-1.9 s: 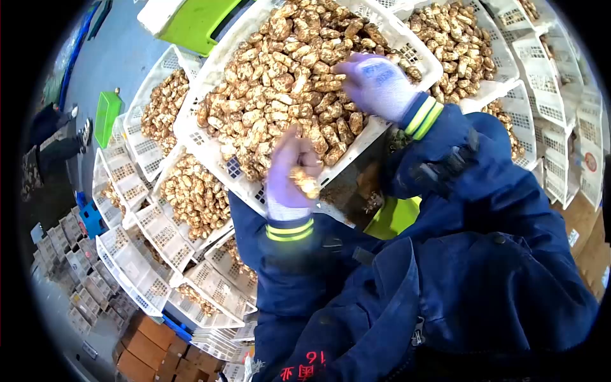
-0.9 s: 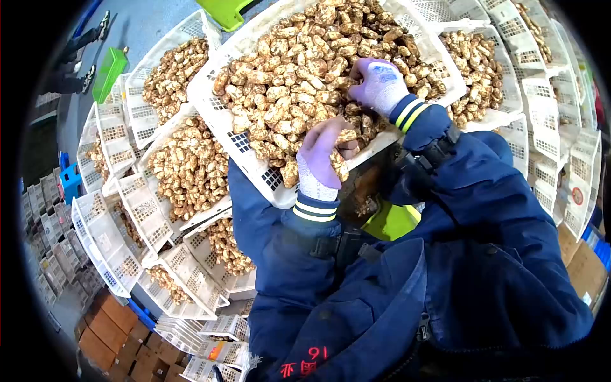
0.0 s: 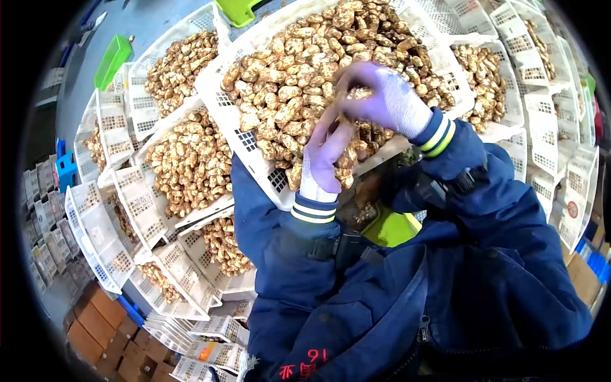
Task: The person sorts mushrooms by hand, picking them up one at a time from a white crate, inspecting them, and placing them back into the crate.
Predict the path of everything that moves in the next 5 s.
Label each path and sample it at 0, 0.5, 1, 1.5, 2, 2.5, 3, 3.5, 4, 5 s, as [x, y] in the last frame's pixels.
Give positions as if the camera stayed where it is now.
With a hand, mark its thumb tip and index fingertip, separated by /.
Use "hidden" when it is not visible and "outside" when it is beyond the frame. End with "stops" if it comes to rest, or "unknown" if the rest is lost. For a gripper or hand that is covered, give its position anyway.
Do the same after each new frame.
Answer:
tan oblong mushroom: [344, 176] [130, 73] hidden hidden hidden hidden hidden hidden hidden hidden
brown oblong mushroom: [349, 154] [145, 68] hidden hidden hidden hidden hidden hidden hidden hidden
slender cream mushroom: hidden hidden [312, 133] [319, 141] [320, 133] [321, 144] [324, 149] [326, 152] [325, 150] [319, 146]
cream and tan mushroom: hidden hidden hidden [324, 117] [326, 117] [324, 125] [331, 133] [335, 141] [335, 140] [327, 137]
left hand: [345, 135]/[339, 112] [132, 99]/[167, 79] [291, 114]/[296, 101] [295, 109]/[317, 107] [303, 109]/[321, 97] [305, 114]/[320, 102] [318, 119]/[330, 111] [341, 140]/[338, 108] [323, 111]/[335, 101] [314, 109]/[325, 99]
right hand: [340, 93]/[342, 81] [323, 46]/[310, 33] [312, 81]/[305, 64] [307, 81]/[296, 66] [332, 66]/[330, 54] [309, 71]/[307, 59] [333, 85]/[319, 71] [342, 84]/[341, 69] [335, 57]/[312, 40] [316, 56]/[313, 44]

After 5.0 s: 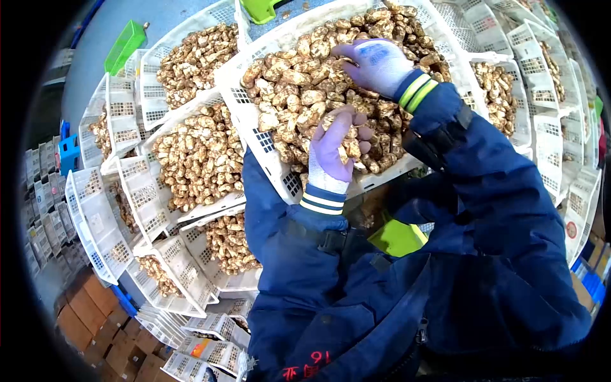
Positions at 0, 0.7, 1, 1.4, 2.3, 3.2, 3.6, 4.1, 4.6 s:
slender cream mushroom: [343, 155] [227, 110] hidden hidden hidden hidden hidden hidden hidden
cream and tan mushroom: [351, 146] [235, 95] hidden hidden hidden hidden hidden hidden hidden
small tan mushroom: [327, 122] [223, 75] hidden hidden hidden hidden hidden hidden hidden
thick mottled mushroom: hidden hidden hidden hidden hidden hidden hidden [376, 115] [388, 136]
left hand: [342, 118]/[352, 108] [189, 87]/[215, 63] [203, 71]/[228, 61] [342, 118]/[345, 106] [274, 80]/[269, 66] [403, 130]/[403, 128] [360, 140]/[369, 118] [380, 125]/[369, 100] [348, 130]/[361, 114]
right hand: [345, 63]/[343, 51] [406, 97]/[400, 82] [371, 66]/[352, 51] [355, 61]/[353, 53] [401, 106]/[390, 94] [437, 155]/[425, 118] [438, 149]/[429, 150] [405, 130]/[395, 110] [417, 144]/[395, 142]

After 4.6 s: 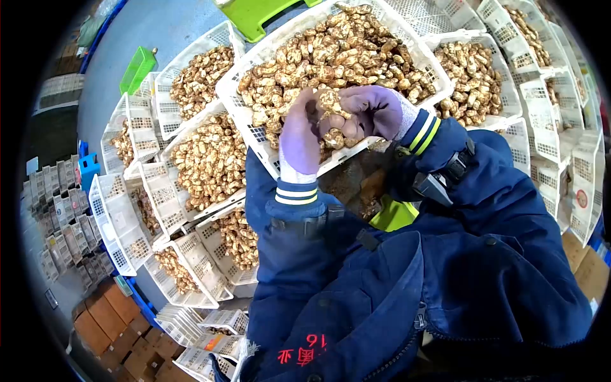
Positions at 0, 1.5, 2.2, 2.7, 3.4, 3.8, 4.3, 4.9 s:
thick mottled mushroom: [330, 103] [319, 78] [339, 86] [268, 132] [214, 176] [125, 216] hidden hidden
left hand: [298, 104]/[314, 94] [290, 73]/[308, 68] [322, 76]/[328, 64] [320, 104]/[314, 82] [217, 169]/[210, 163] [125, 208]/[136, 198] [303, 98]/[291, 85] [316, 106]/[344, 123]
right hand: [348, 102]/[335, 106] [344, 90]/[340, 59] [352, 93]/[338, 100] [345, 101]/[350, 106] [324, 122]/[327, 112] [326, 125]/[328, 119] [346, 121]/[346, 117] [333, 105]/[319, 104]

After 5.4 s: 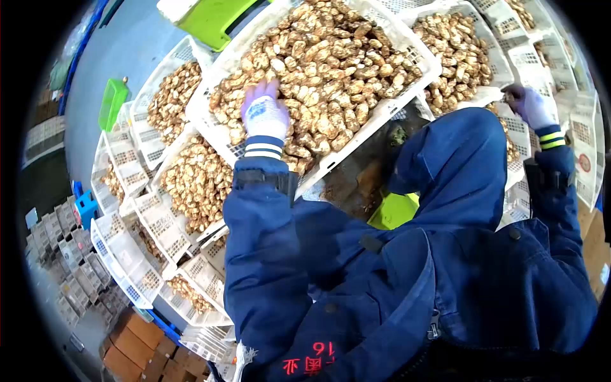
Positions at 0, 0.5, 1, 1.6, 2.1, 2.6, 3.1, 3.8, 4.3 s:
small brown mushroom: hidden hidden hidden [390, 75] [397, 51] [395, 70] hidden hidden hidden
pale capped mushroom: hidden hidden hidden hidden hidden [335, 43] [343, 66] [341, 75] [340, 111]
left hand: [278, 100]/[274, 82] [290, 98]/[283, 89] [266, 78]/[266, 72] [296, 72]/[284, 67] [337, 50]/[328, 37] [323, 49]/[328, 42] [325, 64]/[328, 60] [315, 71]/[326, 76] [326, 89]/[341, 91]
right hand: [511, 98]/[506, 87] [327, 64]/[305, 59] [328, 62]/[323, 54] [369, 47]/[355, 58] [390, 37]/[381, 39] [381, 55]/[365, 50] [358, 51]/[348, 56] [354, 63]/[347, 73] [342, 90]/[334, 89]

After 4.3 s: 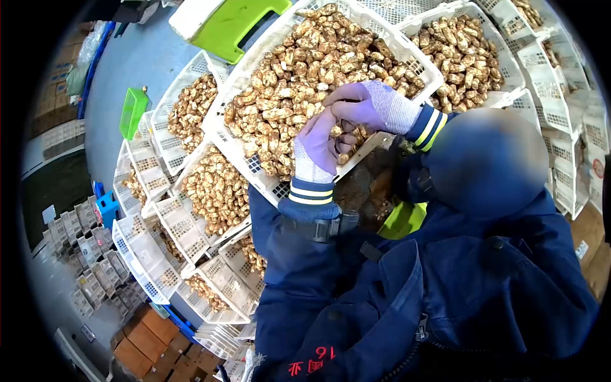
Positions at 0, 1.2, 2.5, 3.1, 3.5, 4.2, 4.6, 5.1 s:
long brown mottled mushroom: hidden hidden [376, 54] [338, 68] [326, 77] [304, 101] [282, 101] hidden
plump cream and tan mushroom: hidden hidden hidden [315, 86] [304, 98] [308, 140] hidden hidden
left hand: [323, 109]/[340, 110] [333, 84]/[327, 65] [334, 50]/[331, 44] [313, 95]/[295, 69] [301, 112]/[280, 79] [292, 108]/[302, 93] [292, 111]/[288, 100] [319, 99]/[313, 87]
right hand: [336, 111]/[332, 109] [376, 86]/[370, 80] [383, 62]/[367, 49] [350, 81]/[333, 57] [340, 92]/[325, 71] [352, 73]/[335, 55] [359, 65]/[346, 53] [364, 92]/[355, 85]

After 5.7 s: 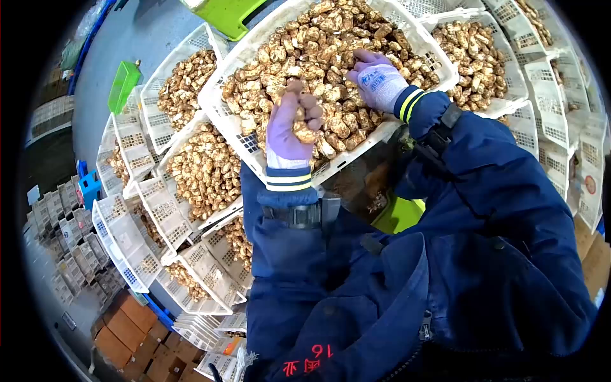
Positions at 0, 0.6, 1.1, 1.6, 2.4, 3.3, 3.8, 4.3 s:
slender tan mushroom: [305, 134] [326, 166] [329, 173] [332, 177] [337, 171] [335, 168] [333, 174] [314, 164]
stubby tan mushroom: [299, 114] [307, 148] hidden hidden hidden hidden hidden hidden
mottled oblong mushroom: hidden [327, 132] [325, 154] [330, 156] [330, 153] [332, 150] [330, 154] [302, 142]
plump brown mushroom: hidden hidden [329, 94] [337, 122] hidden hidden hidden hidden
cream oblong mushroom: hidden hidden hidden hidden hidden [327, 125] [322, 136] [288, 123]
left hand: [283, 98]/[299, 85] [292, 136]/[309, 111] [314, 129]/[331, 127] [316, 123]/[342, 133] [313, 132]/[330, 129] [319, 126]/[334, 116] [315, 145]/[329, 123] [282, 126]/[302, 109]
right hand: [363, 85]/[355, 76] [329, 104]/[324, 96] [334, 89]/[325, 85] [350, 129]/[322, 104] [359, 71]/[355, 54] [349, 118]/[329, 106] [381, 89]/[366, 73] [384, 88]/[367, 70]

